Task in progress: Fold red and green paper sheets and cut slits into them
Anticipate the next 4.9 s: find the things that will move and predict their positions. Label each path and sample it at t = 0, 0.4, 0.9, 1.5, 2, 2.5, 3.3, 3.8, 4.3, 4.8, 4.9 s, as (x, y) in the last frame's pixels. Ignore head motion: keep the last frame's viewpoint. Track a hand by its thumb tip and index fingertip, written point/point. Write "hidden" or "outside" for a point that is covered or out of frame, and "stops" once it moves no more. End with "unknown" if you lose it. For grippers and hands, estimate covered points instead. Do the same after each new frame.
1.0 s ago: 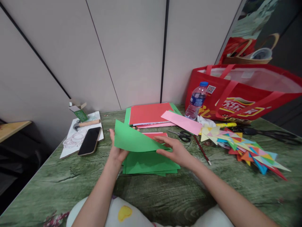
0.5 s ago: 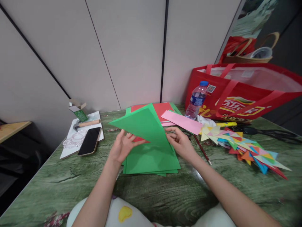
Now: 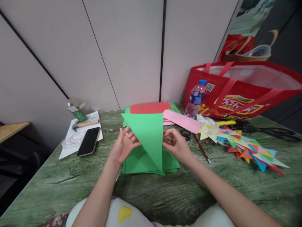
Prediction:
green paper sheet: (148, 134) (147, 134) (145, 146) (152, 144) (151, 139) (152, 129) (152, 136) (153, 140) stops
left hand: (123, 128)/(133, 125) (116, 128)/(134, 125) (124, 129)/(136, 127) (136, 146)/(138, 137) (136, 144)/(138, 135) (136, 138)/(137, 134) (134, 137)/(131, 132) (133, 135)/(131, 135) (133, 135)/(130, 134) (133, 135)/(129, 129) (132, 134)/(129, 129)
right hand: (163, 144)/(167, 138) (164, 144)/(161, 147) (163, 143)/(167, 147) (172, 134)/(169, 133) (167, 145)/(165, 141) (167, 135)/(166, 136) (170, 134)/(172, 130) (171, 133)/(175, 135) (171, 133)/(175, 130) (173, 131)/(174, 125) (173, 131)/(174, 125)

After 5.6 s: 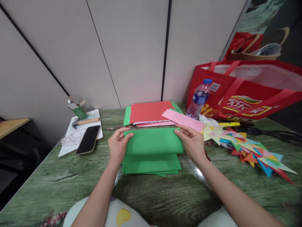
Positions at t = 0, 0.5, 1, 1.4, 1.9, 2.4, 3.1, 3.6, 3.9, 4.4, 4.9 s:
green paper sheet: (153, 141) (154, 141) (154, 141) (154, 141) (154, 141) (154, 141) (154, 142) (154, 142) (154, 142) (151, 149) (151, 155)
left hand: (133, 134)/(129, 130) (134, 134)/(130, 130) (133, 134)/(129, 131) (134, 134)/(130, 129) (134, 134)/(130, 130) (133, 135)/(130, 131) (134, 134)/(129, 130) (134, 134)/(131, 131) (133, 134)/(130, 130) (135, 139)/(131, 138) (133, 149)/(135, 147)
right hand: (175, 131)/(176, 125) (176, 131)/(177, 126) (176, 131)/(177, 126) (176, 131)/(177, 126) (176, 131)/(178, 127) (176, 131)/(177, 126) (175, 131)/(177, 127) (175, 131)/(177, 127) (175, 132)/(176, 127) (171, 138)/(172, 135) (168, 146)/(167, 146)

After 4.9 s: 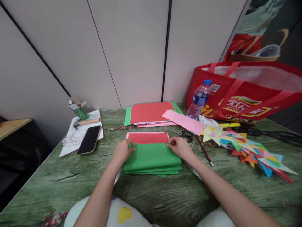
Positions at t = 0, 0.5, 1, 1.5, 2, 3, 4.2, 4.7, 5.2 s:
green paper sheet: (151, 156) (151, 156) (149, 157) (149, 157) (149, 155) (150, 158) (151, 154) (150, 143) (147, 138)
stack of folded green papers: (152, 171) (152, 171) (152, 171) (152, 171) (152, 171) (152, 171) (152, 169) (151, 159) (150, 150)
left hand: (133, 150)/(135, 148) (135, 150)/(139, 151) (149, 155)/(152, 146) (152, 162)/(154, 147) (154, 171)/(153, 146) (136, 181)/(143, 145) (126, 174)/(129, 140) (132, 152)/(129, 135) (133, 163)/(132, 139)
right hand: (169, 146)/(167, 146) (169, 146)/(166, 146) (162, 149)/(158, 147) (156, 155)/(157, 156) (156, 167)/(160, 169) (178, 175)/(179, 181) (179, 180)/(170, 140) (168, 173)/(169, 141) (168, 155)/(164, 142)

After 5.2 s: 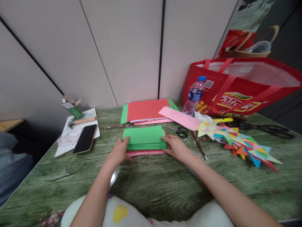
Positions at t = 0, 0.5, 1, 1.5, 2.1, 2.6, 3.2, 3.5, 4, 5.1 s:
stack of folded green papers: (145, 147) (146, 146) (146, 145) (145, 145) (149, 136) stops
left hand: (129, 160)/(128, 137) (128, 153)/(130, 144) (133, 151)/(128, 136) (131, 142)/(133, 135) (140, 143)/(144, 143) (149, 145)/(151, 145) (126, 134)/(128, 132) (144, 143)/(149, 139) (129, 135)/(133, 136) (120, 130)/(122, 128)
right hand: (164, 152)/(161, 139) (165, 149)/(162, 139) (166, 148)/(162, 139) (167, 141)/(162, 136) (157, 143)/(153, 140) (153, 144)/(150, 143) (169, 136)/(165, 134) (162, 142)/(158, 140) (170, 135)/(165, 134) (168, 143)/(155, 139)

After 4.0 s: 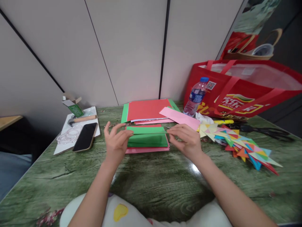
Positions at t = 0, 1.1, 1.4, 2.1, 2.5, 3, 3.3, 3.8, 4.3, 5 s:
green paper sheet: (146, 131) (145, 137) (149, 140) (128, 119) (134, 115) (143, 107) (152, 109) (155, 109) (148, 109) (149, 112)
left hand: (130, 134)/(134, 135) (121, 128)/(123, 127) (121, 131)/(124, 129) (116, 126)/(115, 125) (124, 129)/(122, 125) (132, 125)/(131, 120) (144, 115)/(143, 111) (141, 119)/(151, 123) (133, 123)/(128, 119) (147, 126)/(148, 124)
right hand: (172, 135)/(167, 134) (170, 143)/(157, 139) (181, 145)/(168, 144) (172, 208)/(183, 211) (157, 150)/(156, 149) (156, 116)/(155, 117) (158, 113)/(160, 114) (162, 116)/(163, 116) stops

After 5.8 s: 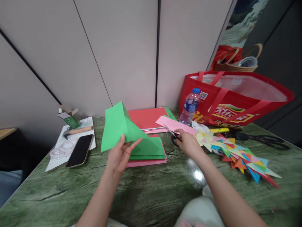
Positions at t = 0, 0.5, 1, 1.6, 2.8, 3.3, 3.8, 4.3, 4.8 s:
green paper sheet: (123, 127) (124, 128) (127, 130) (130, 135) (128, 138) stops
small black-handled scissors: (174, 135) (144, 169) (143, 169) (147, 166) stops
left hand: (124, 135)/(125, 134) (127, 135)/(131, 140) (136, 140)/(139, 152) (140, 143)/(142, 147) (140, 146)/(144, 154) stops
right hand: (175, 139)/(172, 132) (137, 179)/(135, 170) (136, 180)/(137, 172) (139, 177)/(140, 168) (140, 172)/(138, 167) stops

